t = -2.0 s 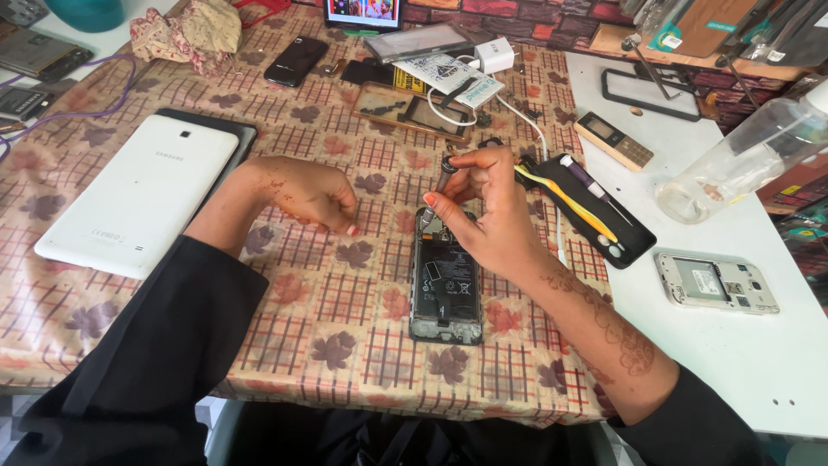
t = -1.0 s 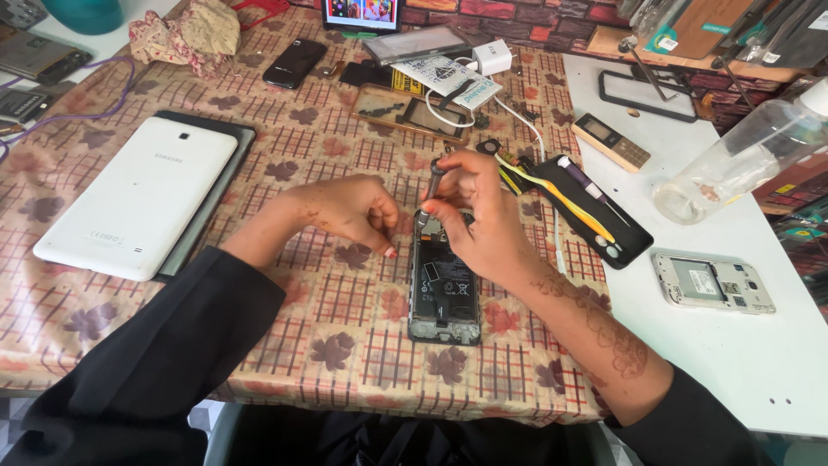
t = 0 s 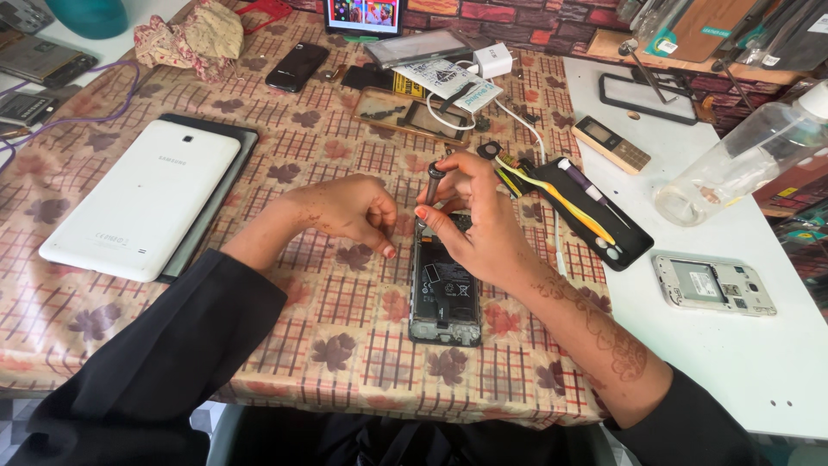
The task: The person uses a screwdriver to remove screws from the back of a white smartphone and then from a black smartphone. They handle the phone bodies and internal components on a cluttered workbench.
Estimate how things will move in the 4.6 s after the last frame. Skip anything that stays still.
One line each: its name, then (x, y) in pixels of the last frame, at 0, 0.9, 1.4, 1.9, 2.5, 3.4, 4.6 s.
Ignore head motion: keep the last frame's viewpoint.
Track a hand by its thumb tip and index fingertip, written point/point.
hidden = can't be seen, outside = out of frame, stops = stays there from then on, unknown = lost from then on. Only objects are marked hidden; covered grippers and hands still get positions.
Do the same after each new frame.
small precision screwdriver: (428, 195) (420, 195) (423, 196) (425, 193) (428, 199) (420, 211) (474, 158)
left hand: (389, 256)/(379, 245) (378, 256)/(381, 239) (382, 254)/(379, 244) (380, 251)/(383, 245) (388, 243)/(393, 239) (382, 209)/(353, 207) (388, 203)/(366, 200)
right hand: (425, 212)/(444, 163) (419, 218)/(430, 157) (419, 217)/(437, 159) (423, 215)/(438, 159) (418, 220)/(443, 164) (417, 226)/(449, 186) (469, 167)/(514, 124)

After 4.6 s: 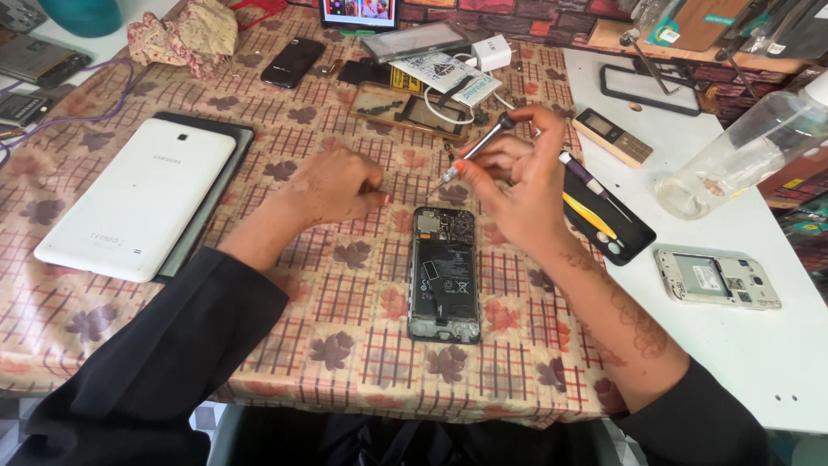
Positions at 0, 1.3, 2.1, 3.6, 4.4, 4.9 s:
small precision screwdriver: (471, 154) (495, 159) (494, 160) (490, 163) (495, 176) (489, 178)
left hand: (386, 200)/(363, 198) (442, 250)/(463, 219) (445, 251)/(463, 221) (444, 248)/(462, 221) (446, 256)/(462, 219) (448, 256)/(462, 218)
right hand: (466, 164)/(511, 119) (493, 171)/(518, 113) (494, 175)/(515, 115) (488, 176)/(508, 122) (498, 174)/(524, 148) (480, 180)/(512, 145)

